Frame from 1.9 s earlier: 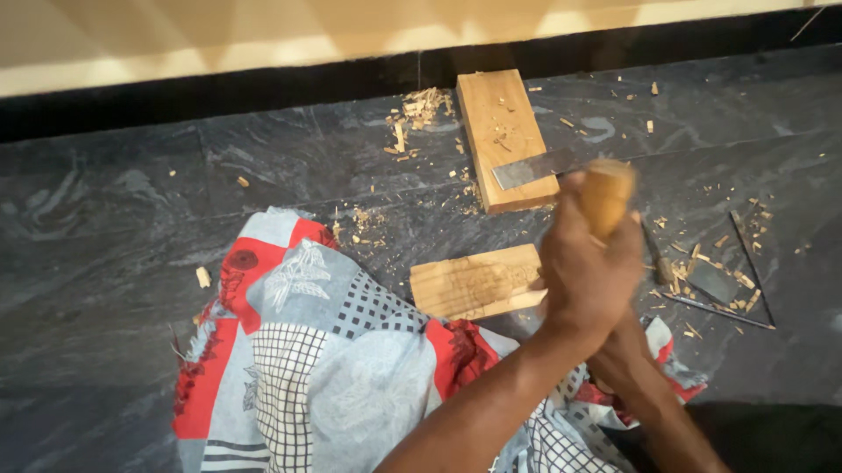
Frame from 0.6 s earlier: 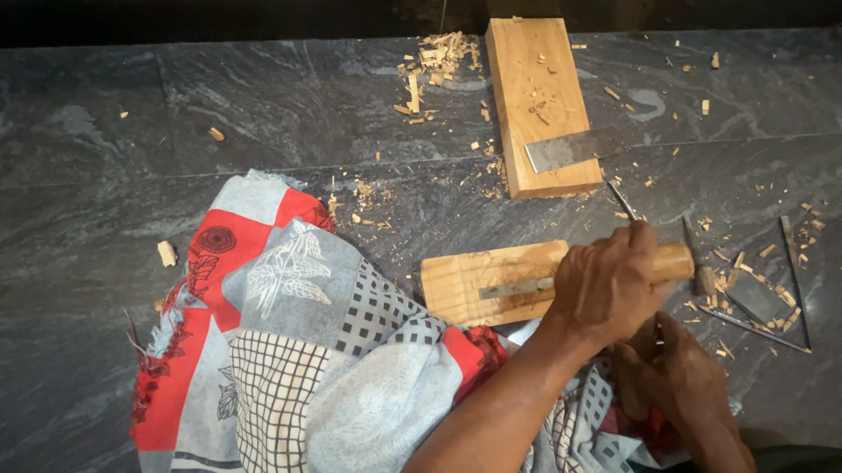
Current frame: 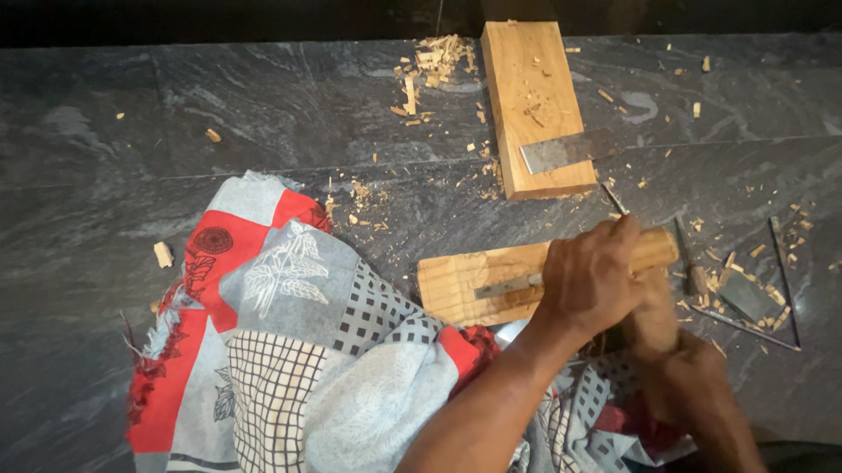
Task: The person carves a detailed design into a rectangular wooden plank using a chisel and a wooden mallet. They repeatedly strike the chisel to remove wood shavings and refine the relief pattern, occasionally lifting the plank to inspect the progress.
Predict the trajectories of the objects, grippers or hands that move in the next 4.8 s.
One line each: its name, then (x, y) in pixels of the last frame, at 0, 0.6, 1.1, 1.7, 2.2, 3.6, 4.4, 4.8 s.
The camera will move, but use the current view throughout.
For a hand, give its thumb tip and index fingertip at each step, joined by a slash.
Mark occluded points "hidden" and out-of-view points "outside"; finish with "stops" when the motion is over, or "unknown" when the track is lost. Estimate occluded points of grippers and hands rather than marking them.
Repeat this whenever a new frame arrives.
wood-handled chisel: (579, 271) (579, 274) (579, 273) (569, 281) (557, 268) (571, 266) stops
dark wooden block mallet: (654, 335) (720, 269) (807, 269) (717, 277) (726, 272) (696, 294) (708, 291) (785, 286)
left hand: (643, 271)/(634, 237) (640, 270)/(632, 243) (634, 271)/(631, 243) (631, 278)/(627, 246) (605, 257)/(598, 221) (655, 261)/(625, 230) (644, 269)/(627, 227) (640, 258)/(626, 222)
right hand: (635, 352)/(655, 335) (708, 310)/(754, 267) (717, 299)/(740, 300) (714, 317)/(744, 290) (695, 315)/(770, 255) (648, 337)/(681, 316) (660, 332)/(698, 309) (717, 326)/(735, 340)

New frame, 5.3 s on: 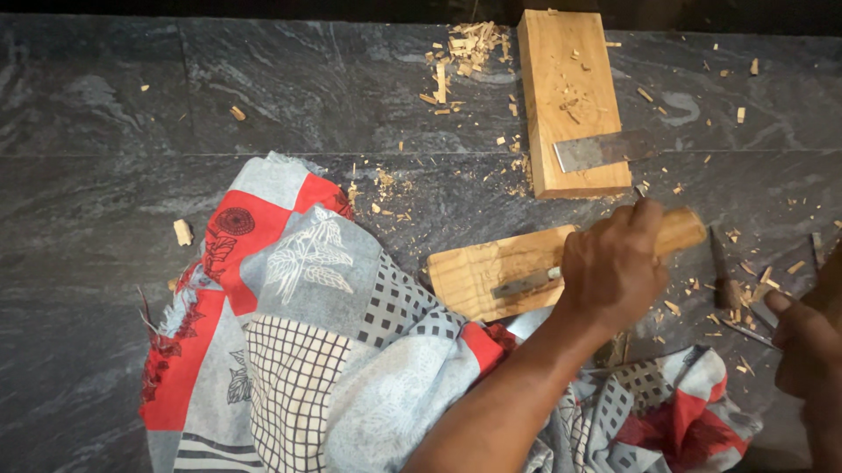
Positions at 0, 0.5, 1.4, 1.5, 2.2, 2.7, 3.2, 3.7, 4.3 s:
dark wooden block mallet: (826, 296) (793, 249) (743, 255) (805, 243) (753, 254) (770, 291) (759, 288) stops
left hand: (661, 258)/(653, 219) (660, 263)/(653, 230) (659, 268)/(649, 226) (657, 268)/(647, 232) (651, 259)/(643, 226) (675, 265)/(673, 234) (659, 257)/(653, 221) (655, 259)/(650, 231) (653, 250)/(645, 212)
right hand: (775, 302)/(789, 331) (755, 298)/(773, 322) (703, 295)/(732, 289) (702, 297)/(733, 294) (725, 307)/(765, 283) (704, 330)/(746, 300) (696, 330)/(734, 305) (695, 332)/(732, 304) (700, 333)/(746, 302)

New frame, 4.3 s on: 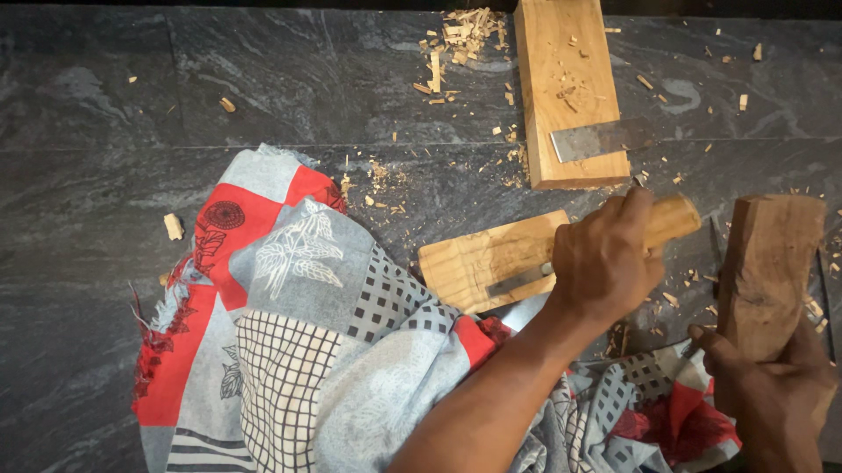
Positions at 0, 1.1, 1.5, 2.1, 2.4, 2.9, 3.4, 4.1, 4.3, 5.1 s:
wood-handled chisel: (595, 252) (593, 265) (595, 263) (587, 271) (588, 268) (620, 276) (606, 266) (604, 288) (603, 281) (603, 277)
dark wooden block mallet: (768, 288) (759, 242) (815, 241) (737, 258) (776, 255) (797, 281) (792, 277) (787, 278) (789, 281) (819, 250)
left hand: (658, 248)/(650, 209) (653, 269)/(648, 233) (654, 268)/(650, 235) (643, 273)/(642, 236) (641, 271)/(646, 234) (688, 276)/(687, 241) (662, 256)/(658, 227) (659, 281)/(665, 258) (659, 275)/(661, 247) (661, 281)/(660, 247)
right hand: (703, 332)/(750, 301) (720, 303)/(759, 283) (726, 285)/(761, 267) (722, 296)/(756, 285) (717, 301)/(784, 261) (730, 321)/(776, 305) (726, 319)/(775, 283) (721, 321)/(762, 295) (723, 320)/(769, 299) (731, 307)/(757, 317)

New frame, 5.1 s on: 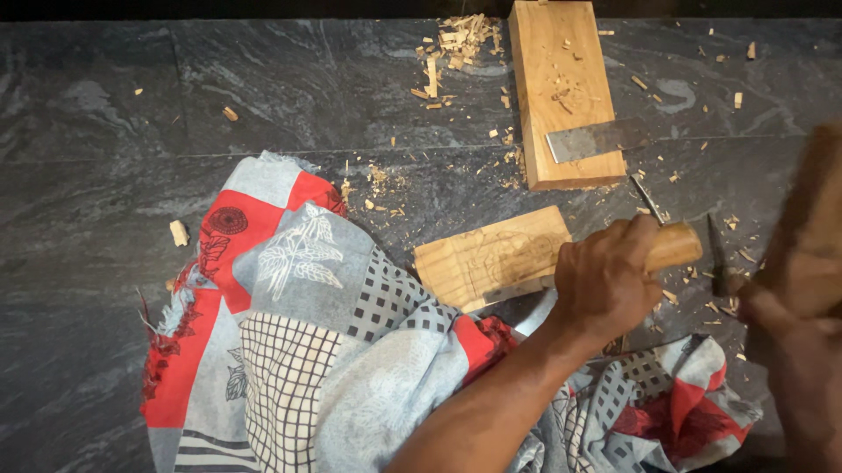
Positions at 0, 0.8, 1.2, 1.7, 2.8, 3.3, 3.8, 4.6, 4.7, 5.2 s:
wood-handled chisel: (595, 268) (589, 268) (603, 266) (599, 265) (595, 283) (620, 283) (595, 269) stops
dark wooden block mallet: (809, 236) (813, 237) (804, 254) (806, 266) (792, 262) (828, 274) (813, 277) (760, 255) (816, 249) (805, 270)
left hand: (651, 271)/(648, 237) (643, 273)/(643, 236) (662, 269)/(663, 235) (657, 266)/(653, 226) (649, 286)/(648, 261) (675, 297)/(680, 256) (651, 269)/(648, 237) (651, 267)/(645, 240) (644, 269)/(643, 239) (657, 277)/(656, 243)
right hand: (725, 296)/(752, 305) (729, 304)/(761, 307) (732, 307)/(792, 283) (735, 311)/(783, 298) (740, 320)/(773, 328) (764, 318)/(772, 337) (743, 328)/(744, 353) (742, 302)/(754, 313) (729, 297)/(750, 297) (731, 347)/(740, 321)

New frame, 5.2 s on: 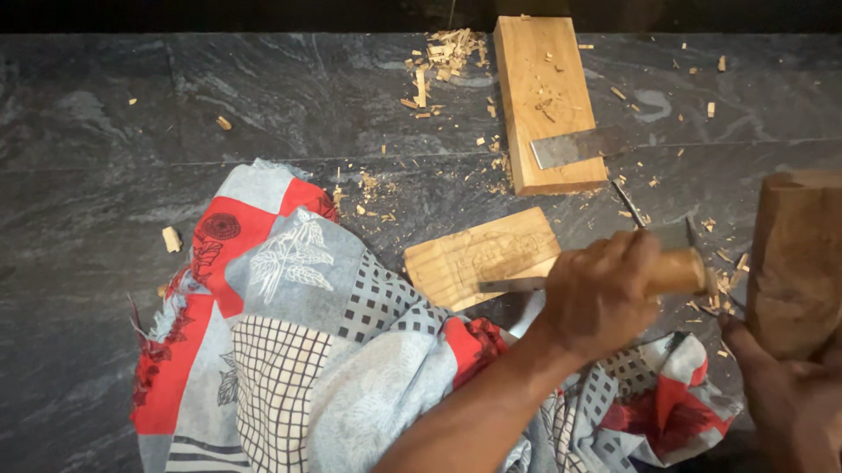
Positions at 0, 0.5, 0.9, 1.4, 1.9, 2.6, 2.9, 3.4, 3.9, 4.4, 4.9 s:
wood-handled chisel: (592, 279) (585, 274) (587, 272) (579, 269) (574, 264) (575, 264) (566, 247) (559, 239) (564, 238) (559, 239) (552, 224)
dark wooden block mallet: (796, 276) (817, 284) (743, 252) (748, 243) (808, 252) (743, 254) (802, 264) (769, 216) (798, 224) (794, 231) (784, 166)
left hand: (652, 285)/(651, 252) (642, 274)/(634, 244) (640, 268)/(637, 235) (630, 266)/(626, 232) (630, 263)/(624, 232) (628, 254)/(621, 232) (616, 236)/(612, 202) (604, 223)/(595, 199) (621, 230)/(609, 199) (610, 231)/(602, 197) (604, 202)/(588, 179)
right hand: (725, 354)/(733, 327) (757, 314)/(765, 356) (756, 311)/(772, 312) (706, 300)/(772, 235) (747, 303)/(789, 329) (706, 310)/(781, 252) (741, 309)/(758, 298) (735, 287)/(754, 296) (745, 292)/(750, 328) (743, 290)/(747, 300) (705, 251)/(731, 212)

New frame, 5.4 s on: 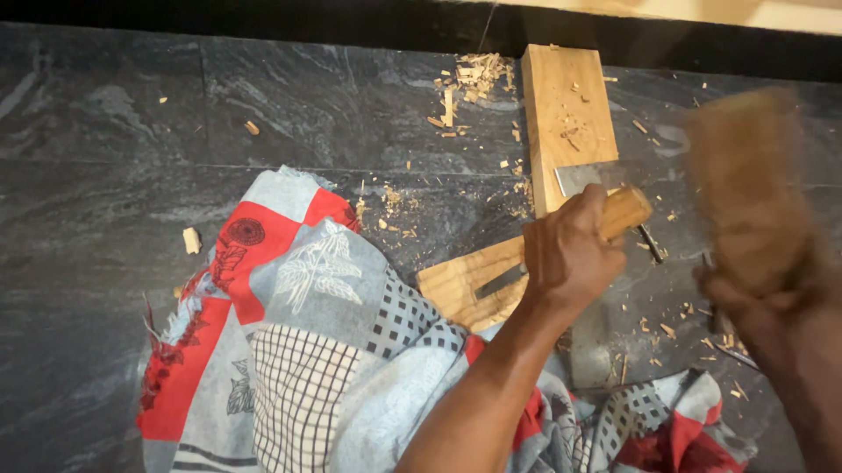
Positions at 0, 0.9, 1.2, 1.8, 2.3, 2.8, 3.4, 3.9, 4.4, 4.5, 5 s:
wood-handled chisel: (566, 247) (429, 241) (367, 248) (372, 246) (446, 239) (469, 269) (483, 283) (489, 285) (502, 289) stops
dark wooden block mallet: (751, 210) (663, 359) (680, 355) (680, 355) (680, 355) (669, 346) (658, 338) (656, 338) (660, 340) stops
small plank with carved design: (491, 281) (491, 281) (487, 286) (485, 288) (507, 299) (526, 304) stops
left hand: (617, 232)/(600, 210) (431, 178)/(408, 165) (334, 183)/(340, 188) (338, 182)/(345, 186) (417, 213)/(409, 195) (458, 226)/(441, 212) (500, 255)/(499, 241) (508, 256)/(505, 241) (529, 262)/(524, 250) stops
right hand: (696, 265)/(750, 224) (619, 378)/(668, 332) (538, 346)/(523, 258) (543, 289)/(543, 245) (561, 356)/(576, 291) (607, 358)/(654, 317) (601, 370)/(643, 334) (601, 371)/(635, 335) (602, 374)/(641, 334) stops

